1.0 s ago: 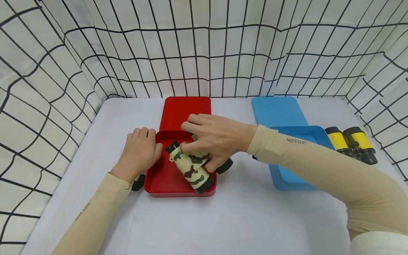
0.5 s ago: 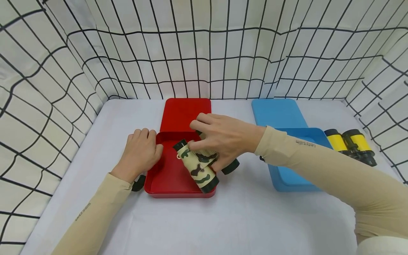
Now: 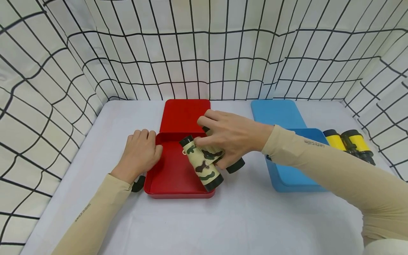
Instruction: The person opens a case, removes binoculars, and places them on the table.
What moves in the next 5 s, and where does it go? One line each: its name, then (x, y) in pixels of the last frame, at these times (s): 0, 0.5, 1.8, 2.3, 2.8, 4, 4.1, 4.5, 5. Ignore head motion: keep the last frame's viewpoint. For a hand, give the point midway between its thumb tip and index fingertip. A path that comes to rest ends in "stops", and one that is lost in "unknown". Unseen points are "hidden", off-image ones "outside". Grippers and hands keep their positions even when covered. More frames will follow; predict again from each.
camouflage binoculars: (212, 159) (221, 156) (237, 153) (238, 152) (240, 154) (240, 157) stops
right hand: (200, 152) (209, 149) (226, 149) (227, 149) (228, 150) (228, 153) stops

